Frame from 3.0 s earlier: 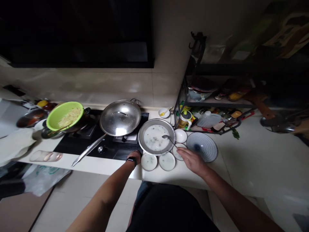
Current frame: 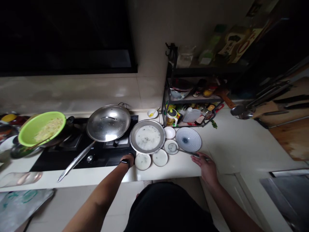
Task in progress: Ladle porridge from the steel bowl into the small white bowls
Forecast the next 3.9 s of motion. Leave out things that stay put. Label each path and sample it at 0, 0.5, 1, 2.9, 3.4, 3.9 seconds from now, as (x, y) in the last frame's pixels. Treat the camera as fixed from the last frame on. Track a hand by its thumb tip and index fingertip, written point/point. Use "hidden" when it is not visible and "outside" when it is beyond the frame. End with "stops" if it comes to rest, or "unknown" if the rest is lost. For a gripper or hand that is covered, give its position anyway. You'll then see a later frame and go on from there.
long-handled steel ladle: (186, 152) (173, 142) (161, 144) (161, 141) (179, 146) (185, 150)
right hand: (199, 152)/(198, 154) (183, 139)/(183, 141) (168, 152)/(161, 150) (165, 144)/(161, 144) (185, 150)/(181, 149) (195, 147)/(194, 149)

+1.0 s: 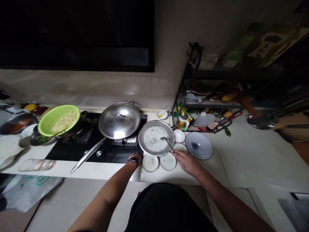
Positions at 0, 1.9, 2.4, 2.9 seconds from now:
long-handled steel ladle: (171, 147) (171, 145) (191, 152) (197, 157)
right hand: (178, 157)/(171, 154) (175, 148)/(171, 147) (198, 157)/(193, 156) (209, 155)/(206, 157)

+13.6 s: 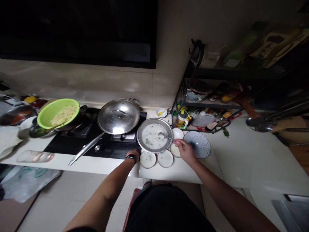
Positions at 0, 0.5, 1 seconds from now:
long-handled steel ladle: (170, 139) (187, 149) (191, 157)
right hand: (176, 141)/(173, 141) (196, 157)/(190, 155) (202, 156)/(201, 158)

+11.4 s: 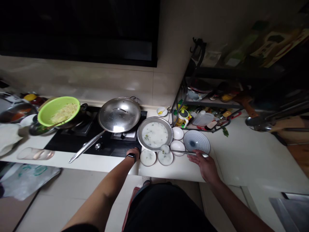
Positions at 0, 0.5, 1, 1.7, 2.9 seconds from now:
long-handled steel ladle: (182, 152) (168, 144) (179, 158) (182, 158) (176, 154)
right hand: (196, 150)/(194, 151) (173, 151)/(169, 149) (189, 168)/(182, 165) (195, 157)/(193, 158) (188, 163)/(181, 159)

